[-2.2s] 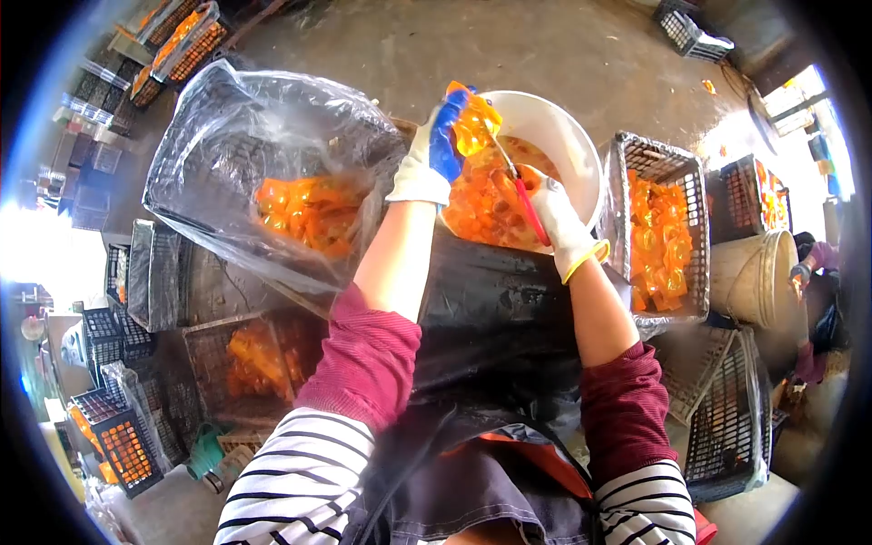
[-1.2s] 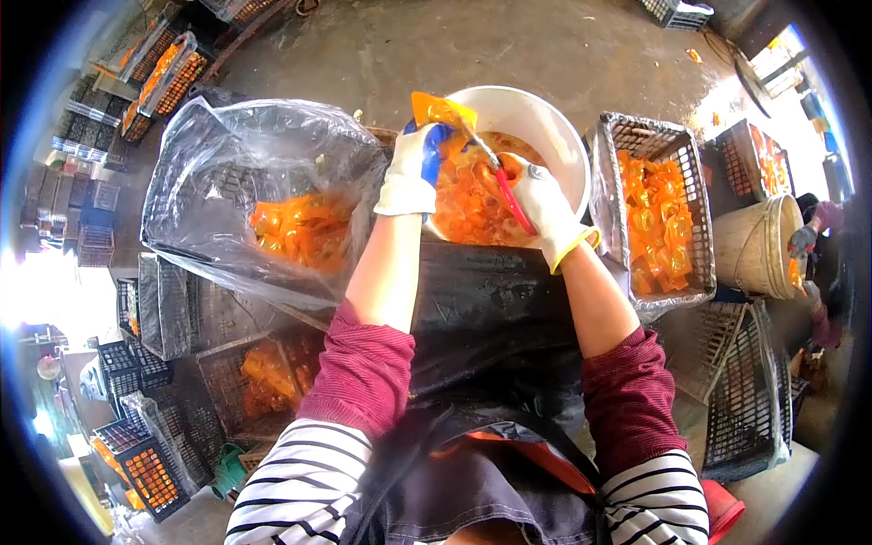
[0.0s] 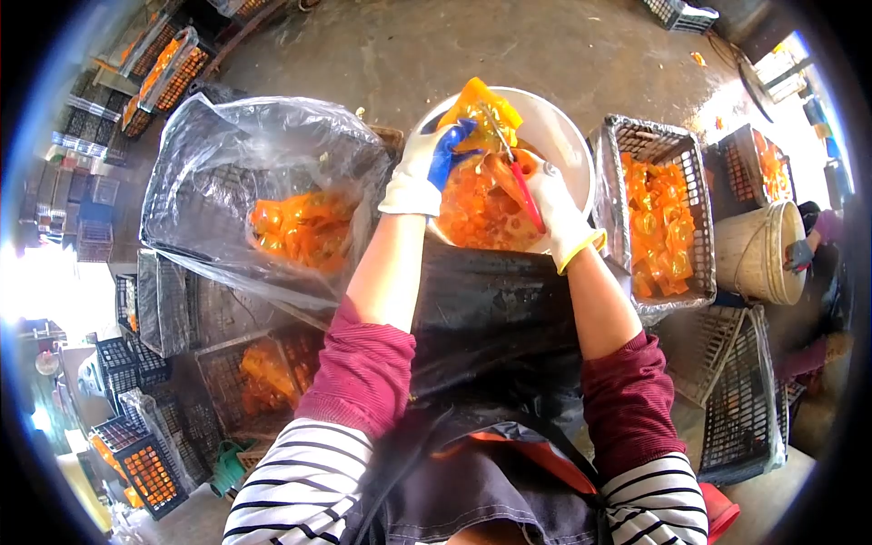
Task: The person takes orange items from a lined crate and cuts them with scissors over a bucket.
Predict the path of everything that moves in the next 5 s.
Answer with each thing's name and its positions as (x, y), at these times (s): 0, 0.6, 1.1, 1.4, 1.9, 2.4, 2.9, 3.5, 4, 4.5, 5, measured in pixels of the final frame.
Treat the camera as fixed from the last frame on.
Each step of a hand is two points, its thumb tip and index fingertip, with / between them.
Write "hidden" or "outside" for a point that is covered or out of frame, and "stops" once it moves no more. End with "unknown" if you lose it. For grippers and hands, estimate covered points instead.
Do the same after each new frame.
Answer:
red-handled scissors: (515, 166) (508, 167) (501, 172) (504, 168) (568, 170) (548, 152) (516, 134) (538, 146) (530, 155) (530, 165) (550, 167)
clear plastic crate liner: (262, 199) (262, 199) (262, 199) (262, 199) (262, 199) (262, 199) (255, 204) (258, 210) (259, 215) stops
orange plastic packet: (481, 114) (482, 120) (470, 118) (479, 124) (570, 83) hidden hidden hidden hidden hidden hidden
left hand: (471, 125)/(472, 111) (456, 127)/(454, 118) (458, 109)/(461, 111) (460, 115)/(455, 114) (315, 186)/(326, 175) (348, 223)/(336, 218) (344, 225)/(331, 225) (261, 222)/(268, 224) (189, 313)/(183, 304) (358, 276)/(346, 253) (343, 388)/(345, 364)
right hand: (502, 170)/(497, 164) (508, 167)/(506, 159) (497, 175)/(488, 171) (510, 171)/(504, 159) (582, 137)/(557, 119) (567, 120)/(527, 117) (522, 108)/(487, 113) (542, 126)/(514, 121) (536, 137)/(509, 125) (542, 144)/(518, 137) (558, 150)/(533, 141)

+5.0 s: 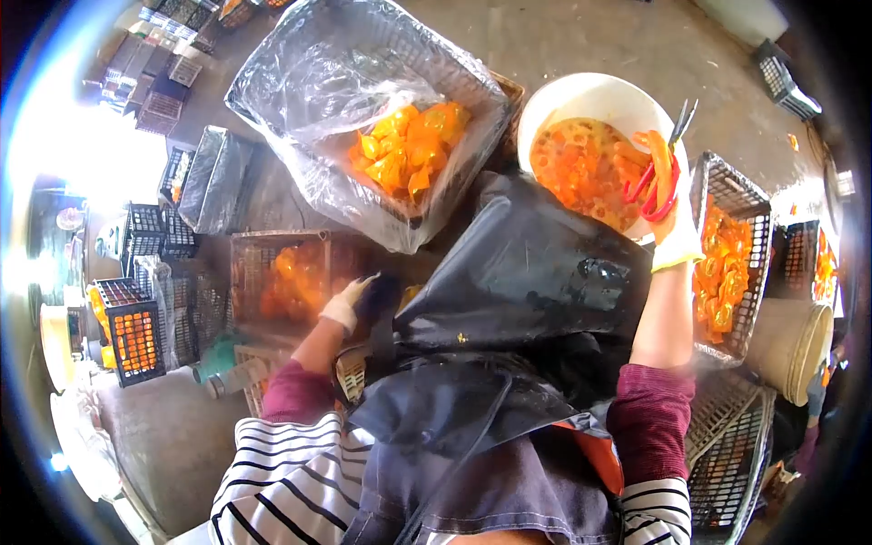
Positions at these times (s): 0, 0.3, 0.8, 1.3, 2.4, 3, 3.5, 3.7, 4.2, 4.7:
red-handled scissors: (665, 161) (646, 148) (648, 153) (652, 160) (626, 165) (620, 173) (628, 162) (625, 164) (635, 163) (699, 196)
orange plastic packet: hidden hidden (422, 154) (528, 88) (616, 112) (612, 135) (624, 114) (624, 115) (623, 116) hidden
left hand: (387, 304)/(398, 281) (389, 194)/(400, 184) (439, 168)/(429, 169) (524, 73)/(536, 67) (603, 123)/(606, 111) (582, 130)/(586, 132) (614, 105)/(615, 96) (613, 112)/(613, 100) (597, 113)/(596, 98) (403, 128)/(401, 126)
right hand: (677, 147)/(656, 134) (661, 140)/(638, 121) (657, 141)/(642, 130) (654, 155)/(650, 139) (622, 172)/(623, 163) (619, 166)/(618, 163) (632, 156)/(612, 152) (624, 162)/(612, 157) (643, 166)/(642, 155) (725, 183)/(696, 156)

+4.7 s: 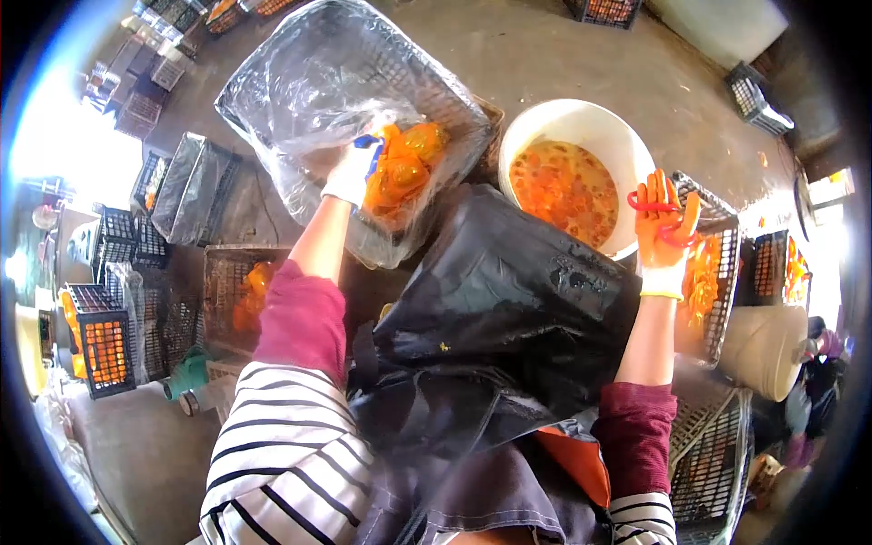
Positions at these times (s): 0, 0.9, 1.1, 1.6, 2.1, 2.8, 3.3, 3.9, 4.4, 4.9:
red-handled scissors: (670, 213) (644, 199) (652, 201) (635, 194) (601, 184) (605, 183) (603, 193) (607, 185) stops
orange plastic packet: (388, 147) (400, 147) (408, 127) (549, 110) (583, 119) (594, 131) (592, 148) (597, 134) (607, 130) (596, 137)
left hand: (389, 146)/(386, 144) (419, 154)/(416, 135) (364, 110)/(406, 98) (548, 94)/(557, 90) (578, 101)/(585, 103) (594, 134)/(587, 116) (571, 151)/(570, 140) (588, 131)/(587, 121) (593, 127)/(596, 122) (584, 142)/(582, 124)
right hand: (695, 199)/(668, 176) (650, 182)/(631, 172) (655, 187)/(636, 178) (637, 182)/(622, 174) (599, 181)/(586, 173) (609, 191)/(601, 178) (603, 187)/(599, 183) (607, 184)/(591, 178) (619, 183)/(607, 175) (609, 183)/(607, 179)

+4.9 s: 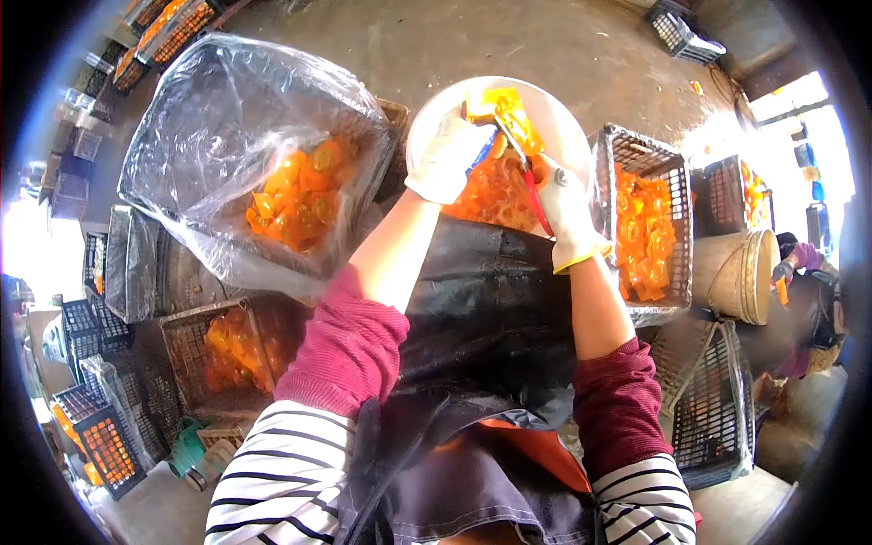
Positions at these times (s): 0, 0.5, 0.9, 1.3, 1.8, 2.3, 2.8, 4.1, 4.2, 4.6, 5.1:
red-handled scissors: (527, 169) (611, 188) (585, 165) (556, 144) (559, 161) (518, 183) (529, 172) (529, 172) (528, 172) (530, 170) (562, 170)
orange plastic packet: (505, 117) (665, 157) hidden hidden hidden hidden hidden hidden hidden hidden hidden
orange plastic packet: hidden hidden (332, 156) (339, 151) (354, 117) (482, 136) (504, 114) (514, 129) (515, 130) (516, 127) (549, 111)
left hand: (493, 127)/(488, 106) (405, 126)/(410, 117) (325, 164)/(309, 139) (346, 167)/(334, 155) (355, 105)/(353, 116) (469, 105)/(468, 107) (488, 126)/(487, 102) (502, 116)/(503, 121) (503, 119)/(499, 121) (497, 129)/(494, 118) (457, 126)/(464, 112)
right hand: (529, 167)/(526, 161) (635, 162)/(603, 146) (603, 138)/(567, 135) (557, 116)/(540, 117) (544, 155)/(534, 148) (510, 183)/(502, 170) (522, 167)/(515, 159) (531, 163)/(509, 161) (527, 168)/(506, 169) (532, 171)/(528, 161) (572, 152)/(560, 141)

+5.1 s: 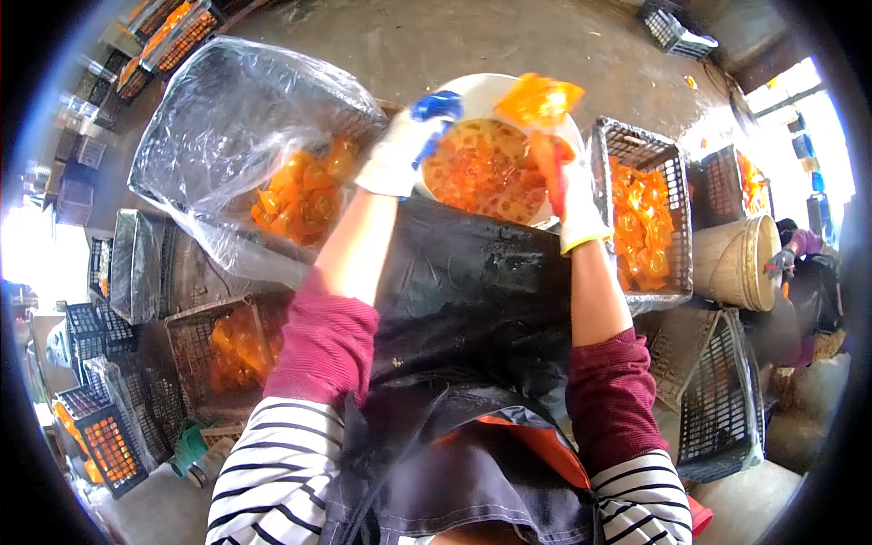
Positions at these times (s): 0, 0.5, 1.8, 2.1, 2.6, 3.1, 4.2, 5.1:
red-handled scissors: (553, 157) (579, 147) (516, 161) stops
orange plastic packet: hidden hidden (467, 116) (469, 115) (467, 114) (474, 104) (493, 120) (491, 118)
left hand: (451, 116)/(457, 104) (328, 170)/(321, 153) (437, 87)/(443, 99) (437, 81)/(453, 92) (442, 84)/(457, 89) (463, 108)/(466, 92) (468, 112)/(468, 106) (487, 113)/(484, 107)
right hand: (562, 138)/(551, 129) (604, 121)/(567, 111) (516, 157)/(503, 150) (514, 162)/(494, 156) (501, 168)/(489, 169) (499, 171)/(499, 156) (502, 164)/(499, 155) (517, 160)/(495, 165)

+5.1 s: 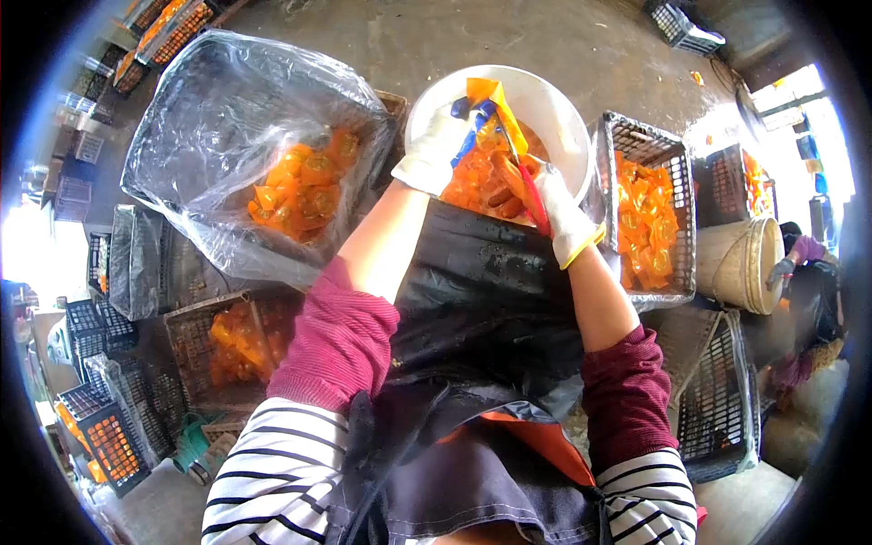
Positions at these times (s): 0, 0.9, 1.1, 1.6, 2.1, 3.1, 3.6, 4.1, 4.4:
red-handled scissors: (520, 163) (521, 163) (526, 161) (524, 158) (617, 167) (556, 144) (520, 167) (509, 170) (510, 164)
orange plastic packet: (496, 113) (495, 110) (499, 107) (493, 104) (663, 148) hidden hidden hidden hidden
orange plastic packet: hidden hidden hidden hidden hidden (323, 174) (449, 86) (444, 94) (473, 104)
left hand: (492, 109)/(488, 101) (487, 110)/(488, 109) (495, 109)/(494, 111) (484, 118)/(482, 104) (385, 117)/(390, 106) (321, 169)/(322, 171) (443, 84)/(447, 76) (416, 76)/(442, 77) (443, 85)/(461, 90)
right hand: (522, 158)/(499, 163) (531, 161)/(515, 151) (535, 155)/(521, 145) (528, 151)/(522, 141) (649, 149)/(609, 129) (561, 118)/(536, 115) (521, 159)/(505, 150) (505, 172)/(499, 156) (508, 166)/(499, 160)

